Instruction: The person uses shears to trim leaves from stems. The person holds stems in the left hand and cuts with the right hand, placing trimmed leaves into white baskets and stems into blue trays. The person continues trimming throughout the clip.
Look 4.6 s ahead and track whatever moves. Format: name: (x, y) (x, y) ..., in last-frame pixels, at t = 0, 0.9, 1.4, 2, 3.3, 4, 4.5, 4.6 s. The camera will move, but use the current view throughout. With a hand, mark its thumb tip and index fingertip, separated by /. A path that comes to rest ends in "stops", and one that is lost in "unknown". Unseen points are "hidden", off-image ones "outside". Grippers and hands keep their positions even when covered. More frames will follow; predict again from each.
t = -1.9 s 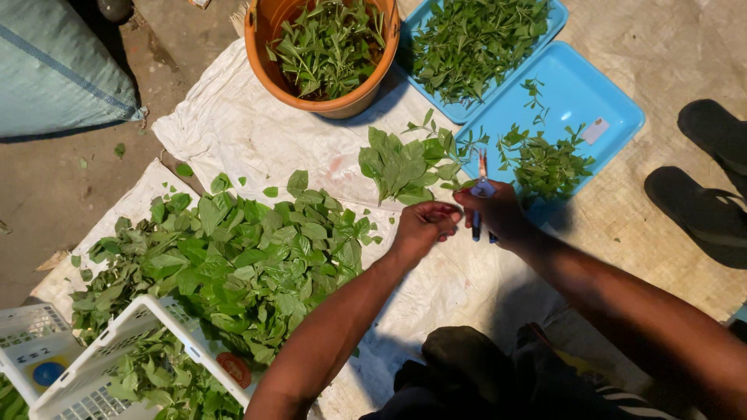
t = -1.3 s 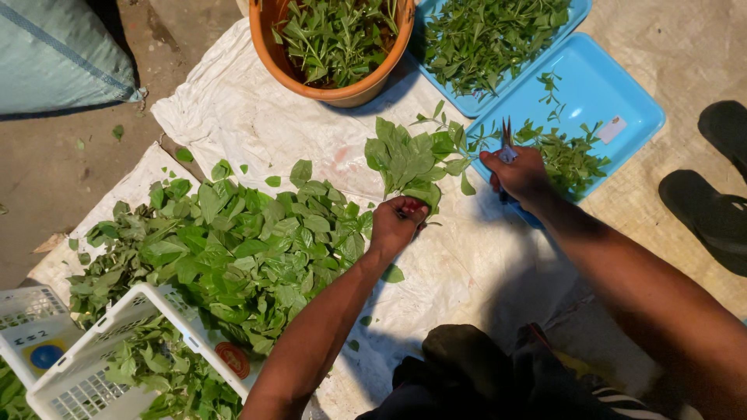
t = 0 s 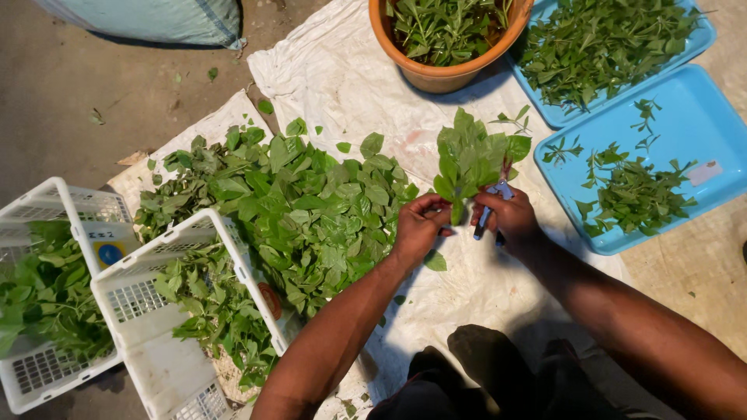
blue-handled shears: (501, 192) (411, 219) (414, 212) (416, 221) (411, 211) (451, 148) (493, 168) (493, 170)
leafy sprig: (458, 187) (385, 201) (371, 200) (369, 214) (385, 219) (406, 138) hidden hidden
left hand: (452, 209)/(453, 200) (376, 209)/(370, 202) (365, 221)/(364, 204) (362, 222)/(359, 215) (376, 229)/(376, 221) (410, 211)/(412, 203) (441, 209)/(438, 203) (448, 208)/(444, 198)
right hand: (477, 193)/(476, 194) (406, 237)/(410, 223) (418, 233)/(414, 217) (418, 245)/(415, 232) (409, 231)/(403, 216) (426, 157)/(426, 157) (470, 176)/(483, 174) (471, 181)/(478, 181)

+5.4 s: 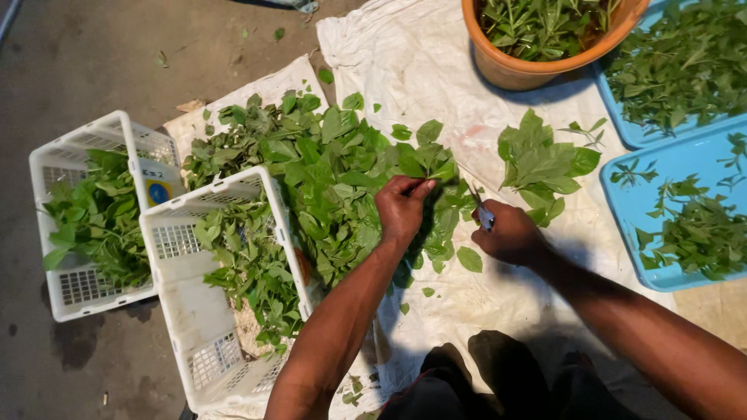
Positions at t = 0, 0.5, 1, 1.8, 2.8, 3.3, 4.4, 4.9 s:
blue-handled shears: (482, 212) (454, 199) (458, 193) (448, 211) (446, 231) (485, 223) (509, 197) (477, 206)
leafy sprig: (428, 167) (409, 179) (410, 185) (410, 186) (419, 215) (453, 206) (475, 197) (462, 198)
left hand: (431, 184)/(425, 181) (413, 197)/(405, 192) (406, 205)/(404, 195) (400, 204)/(401, 197) (412, 217)/(413, 206) (436, 205)/(433, 201) (467, 198)/(464, 193) (466, 197)/(461, 196)
right hand: (477, 235)/(480, 220) (454, 215)/(459, 208) (458, 215)/(459, 202) (441, 231)/(449, 222) (455, 247)/(454, 241) (468, 242)/(463, 227) (492, 207)/(489, 199) (472, 220)/(481, 210)

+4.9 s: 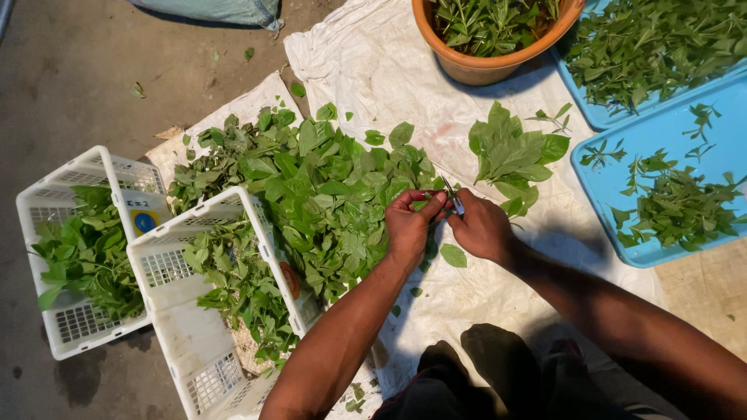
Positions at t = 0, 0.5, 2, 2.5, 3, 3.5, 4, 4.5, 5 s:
blue-handled shears: (455, 202) (470, 199) (531, 185) (495, 186) (450, 219) (446, 216) (441, 215) (442, 203) (450, 215)
leafy sprig: hidden hidden (502, 202) (432, 188) (409, 189) (416, 191) (413, 193) (408, 199) (409, 202)
left hand: (441, 194)/(437, 194) (441, 201)/(437, 198) (493, 222)/(490, 207) (442, 197)/(442, 195) (418, 201)/(419, 198) (413, 208)/(415, 202) (408, 210)/(406, 207) (397, 220)/(401, 209) (397, 217)/(399, 208)
right hand: (452, 215)/(459, 205) (457, 211)/(457, 197) (510, 200)/(520, 202) (482, 203)/(481, 190) (447, 240)/(440, 229) (441, 234)/(435, 221) (437, 232)/(443, 221) (444, 222)/(438, 201) (452, 234)/(454, 222)

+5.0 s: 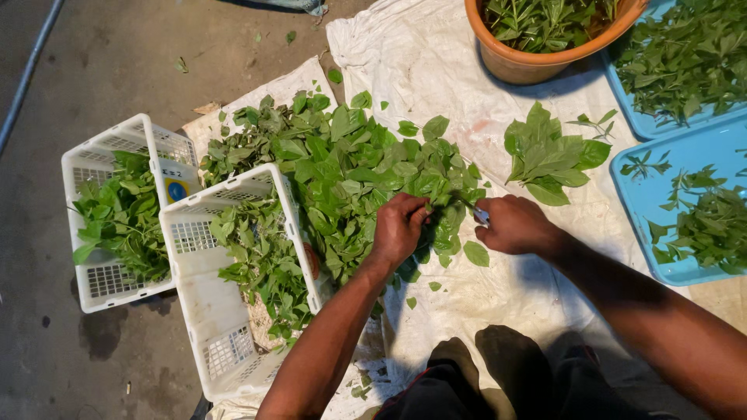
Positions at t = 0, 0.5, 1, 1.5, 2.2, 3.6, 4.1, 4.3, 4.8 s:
blue-handled shears: (479, 213) (465, 215) (480, 213) (498, 210) (694, 134) (494, 217) (513, 178) (510, 182) (476, 208)
leafy sprig: (439, 196) (444, 205) (457, 214) (466, 217) hidden hidden hidden hidden hidden
leafy sprig: hidden hidden hidden (539, 166) (543, 162) (468, 167) (469, 166) (467, 168) (444, 158)
left hand: (425, 209)/(428, 201) (437, 214)/(436, 205) (449, 226)/(451, 225) (458, 225)/(463, 225) (519, 187)/(515, 182) (471, 191)/(471, 182) (468, 195)/(473, 194) (465, 194)/(467, 189) (439, 186)/(439, 185)
right hand: (479, 232)/(483, 221) (469, 233)/(471, 223) (487, 224)/(481, 213) (473, 224)/(471, 217) (658, 128)/(662, 120) (478, 222)/(476, 211) (481, 181)/(484, 179) (487, 182)/(485, 182) (469, 226)/(474, 219)

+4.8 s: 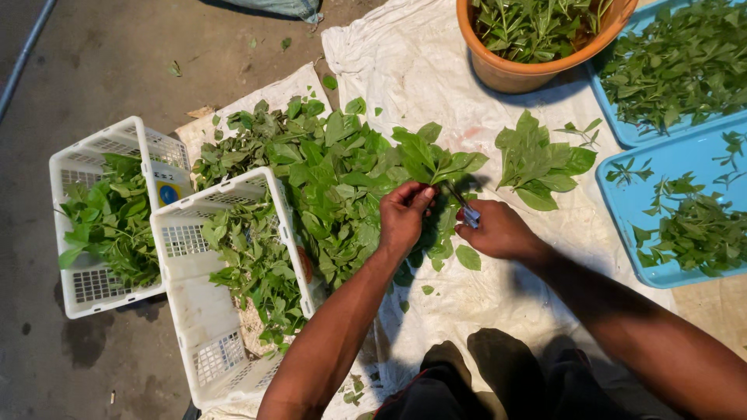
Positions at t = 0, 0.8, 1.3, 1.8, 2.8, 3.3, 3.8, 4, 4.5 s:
blue-handled shears: (468, 212) (459, 205) (461, 194) (451, 194) (451, 216) (487, 202) (567, 104) (576, 114) (539, 202)
leafy sprig: (437, 163) (418, 167) (411, 173) (415, 188) (422, 205) (450, 212) (520, 93) hidden hidden
left hand: (431, 191)/(432, 189) (418, 196)/(419, 192) (413, 202)/(415, 196) (414, 215)/(419, 214) (418, 231)/(424, 231) (436, 232)/(440, 232) (466, 221)/(472, 217) (472, 210)/(469, 206) (487, 189)/(484, 191)
right hand: (461, 230)/(466, 223) (451, 223)/(455, 211) (446, 208)/(457, 203) (452, 212)/(448, 198) (454, 230)/(454, 219) (471, 210)/(463, 213) (539, 105)/(535, 99) (540, 116)/(539, 109) (532, 213)/(527, 186)

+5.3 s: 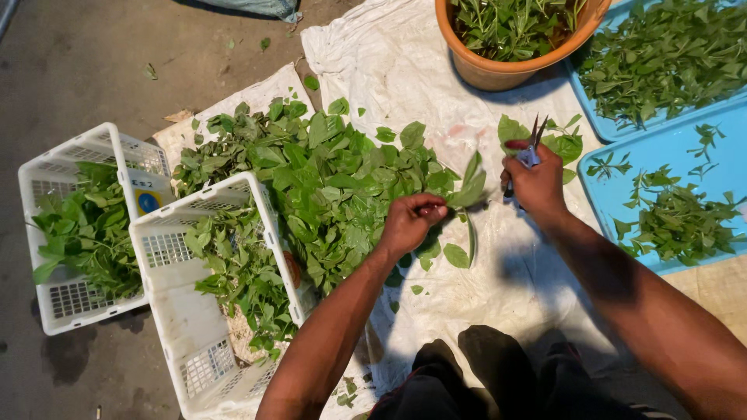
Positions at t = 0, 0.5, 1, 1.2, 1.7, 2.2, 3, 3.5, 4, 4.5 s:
blue-handled shears: (529, 156) (415, 165) (468, 173) (423, 208) (407, 214) (406, 211) (407, 202) (416, 200) (419, 202) (411, 220)
large-leaved sprig: (466, 195) (369, 195) (374, 184) (379, 180) (371, 194) (382, 194) (361, 196) (357, 205) (369, 210) (374, 232)
left hand: (442, 209)/(444, 200) (372, 216)/(374, 206) (371, 202)/(367, 192) (373, 198)/(370, 190) (364, 201)/(365, 196) (372, 208)/(372, 202) (368, 219)/(366, 206) (374, 223)/(372, 210) (379, 235)/(385, 229) (392, 260)/(399, 261)
right hand: (503, 159)/(506, 145) (399, 178)/(405, 168) (461, 197)/(468, 170) (422, 228)/(420, 200) (407, 240)/(396, 208) (395, 242)/(395, 212) (413, 231)/(407, 209) (433, 219)/(424, 204) (435, 220)/(425, 209) (434, 230)/(424, 223)

